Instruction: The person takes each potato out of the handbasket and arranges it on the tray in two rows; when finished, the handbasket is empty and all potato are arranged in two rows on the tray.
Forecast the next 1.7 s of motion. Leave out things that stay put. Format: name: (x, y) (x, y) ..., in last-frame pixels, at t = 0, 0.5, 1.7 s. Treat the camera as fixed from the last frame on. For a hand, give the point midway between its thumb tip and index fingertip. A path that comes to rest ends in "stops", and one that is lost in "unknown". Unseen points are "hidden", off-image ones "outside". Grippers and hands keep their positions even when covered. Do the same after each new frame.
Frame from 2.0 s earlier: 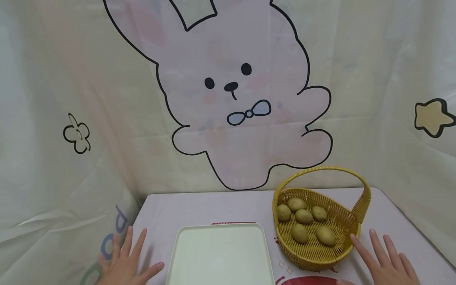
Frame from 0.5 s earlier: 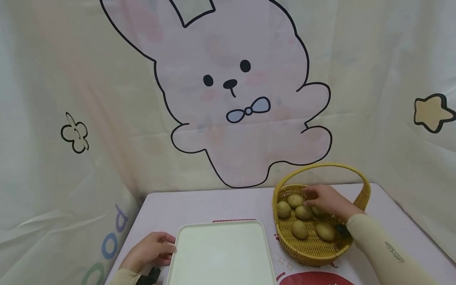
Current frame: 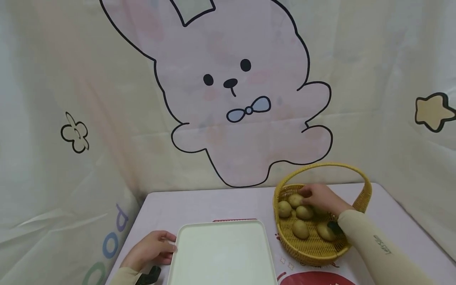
small yellow potato: (296, 201) (292, 201) (304, 214)
right hand: (303, 199) (300, 201) (310, 217)

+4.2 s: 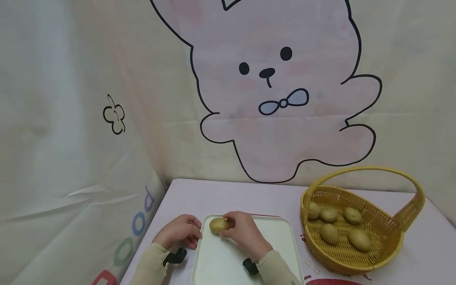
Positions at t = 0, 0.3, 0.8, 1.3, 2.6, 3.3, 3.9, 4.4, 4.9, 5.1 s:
small yellow potato: (359, 240) (359, 240) (359, 240) (359, 240) (358, 239) (343, 233) (282, 236) (251, 231) (245, 231) (244, 231)
right hand: (224, 228) (232, 225) (311, 243) (366, 237) (363, 240) (349, 237) (286, 240) (254, 234) (246, 234) (245, 234)

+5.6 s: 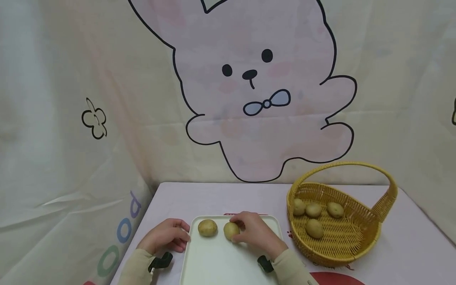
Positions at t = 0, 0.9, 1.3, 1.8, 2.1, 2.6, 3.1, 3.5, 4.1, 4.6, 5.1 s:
small yellow potato: (299, 207) (299, 207) (299, 207) (299, 207) (299, 207) (299, 207) (299, 207) (298, 207) (298, 207) (301, 207) (309, 219)
right hand: (233, 234) (234, 233) (235, 233) (238, 231) (259, 239) (308, 223) (310, 206) (303, 205) (299, 208) (303, 208) (311, 219)

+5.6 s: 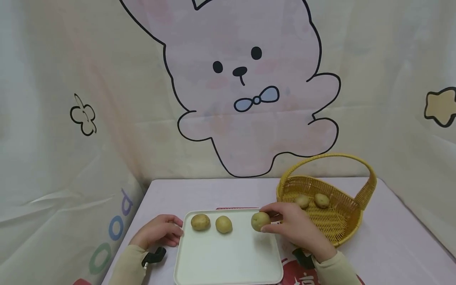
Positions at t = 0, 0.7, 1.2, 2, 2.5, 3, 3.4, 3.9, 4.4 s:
small yellow potato: (260, 222) (246, 227) (245, 226) (245, 222) stops
right hand: (263, 222) (247, 229) (247, 225) (250, 226) (251, 223) (253, 225) (273, 230) (312, 214) (312, 217)

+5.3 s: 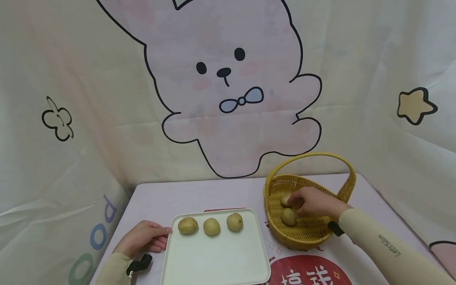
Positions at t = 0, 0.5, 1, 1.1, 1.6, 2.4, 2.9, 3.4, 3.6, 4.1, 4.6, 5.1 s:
small yellow potato: (289, 217) (289, 217) (289, 217) (289, 217) (286, 213) (225, 242) (187, 261) (184, 261) stops
right hand: (295, 212) (290, 213) (290, 217) (291, 218) (287, 213) (226, 241) (187, 261) (184, 261) (184, 260) (189, 255) (219, 250) (292, 212)

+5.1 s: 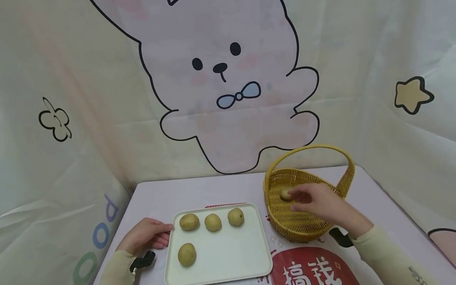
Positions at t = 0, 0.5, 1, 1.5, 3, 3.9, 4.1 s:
small yellow potato: (306, 191) (307, 191) (307, 191) (304, 193) (253, 223) (216, 248) (215, 248)
right hand: (292, 205) (310, 190) (314, 195) (308, 195) (255, 226) (217, 251) (216, 252)

